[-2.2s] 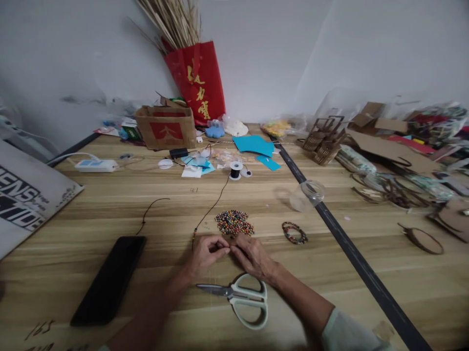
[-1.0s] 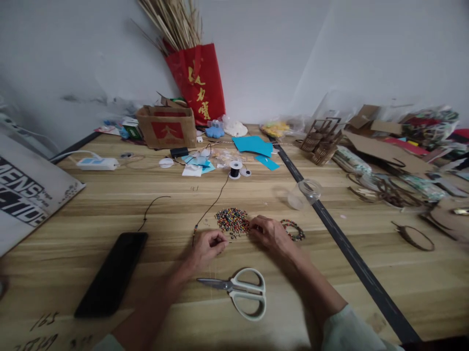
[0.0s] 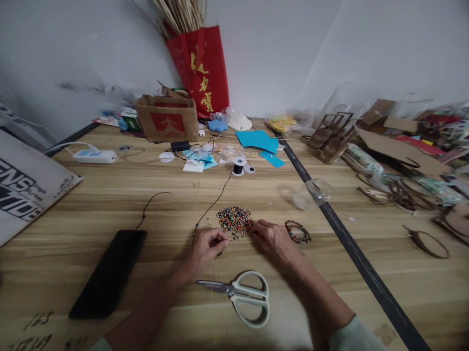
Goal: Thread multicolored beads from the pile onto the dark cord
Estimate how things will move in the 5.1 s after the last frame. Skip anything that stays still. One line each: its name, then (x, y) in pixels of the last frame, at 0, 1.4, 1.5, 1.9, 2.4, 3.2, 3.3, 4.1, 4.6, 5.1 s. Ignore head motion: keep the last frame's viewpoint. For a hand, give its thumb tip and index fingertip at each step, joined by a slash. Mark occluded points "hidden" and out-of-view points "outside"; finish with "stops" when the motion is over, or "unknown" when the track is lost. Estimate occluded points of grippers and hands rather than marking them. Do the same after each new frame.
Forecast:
right hand: (254, 233)/(253, 237) (236, 248)/(235, 249) stops

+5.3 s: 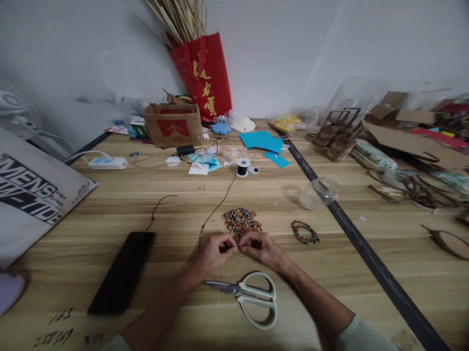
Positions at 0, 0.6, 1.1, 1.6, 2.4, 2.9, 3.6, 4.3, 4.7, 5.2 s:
right hand: (240, 249)/(241, 250) (240, 250)/(242, 251) (241, 249)/(243, 250) (240, 251)/(243, 250) (239, 247)/(240, 251) (239, 247)/(240, 251) (251, 232)/(249, 235) (249, 235)/(246, 237) (244, 240)/(244, 242) (242, 245)/(240, 249)

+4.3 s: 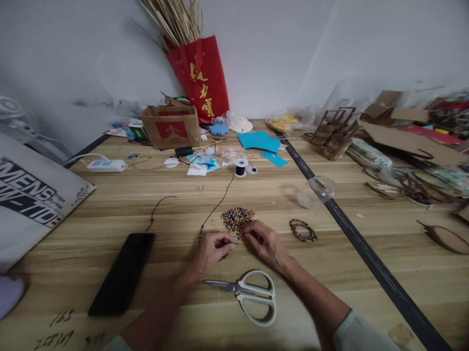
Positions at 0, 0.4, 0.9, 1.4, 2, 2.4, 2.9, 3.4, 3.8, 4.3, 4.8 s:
right hand: (247, 234)/(245, 236) (243, 239)/(243, 241) (240, 244)/(239, 248) stops

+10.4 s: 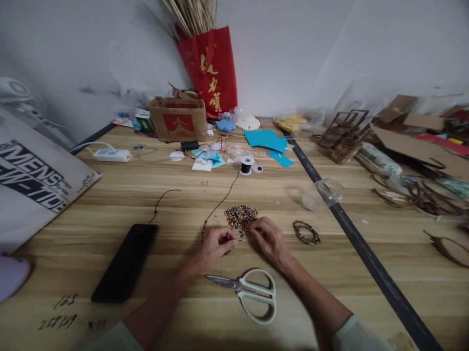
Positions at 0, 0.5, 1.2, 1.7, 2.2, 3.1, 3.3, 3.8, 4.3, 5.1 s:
dark beading cord: (205, 222) (205, 222) (204, 225) (204, 224) (204, 225) (205, 223) (204, 224) (203, 225) (217, 226) (221, 225)
left hand: (239, 242)/(235, 245) (239, 241)/(235, 244) (238, 241)/(234, 243) (237, 242)/(234, 244) (236, 243)/(235, 246) (236, 243)/(237, 246) (237, 245)/(239, 251) (236, 246)/(232, 248) (212, 254)/(209, 254) (240, 246)/(239, 248)
right hand: (253, 230)/(250, 232) (243, 238)/(238, 238) (243, 242)/(240, 242) (241, 245)/(242, 246) (240, 246)/(242, 246) (241, 245)/(243, 246) stops

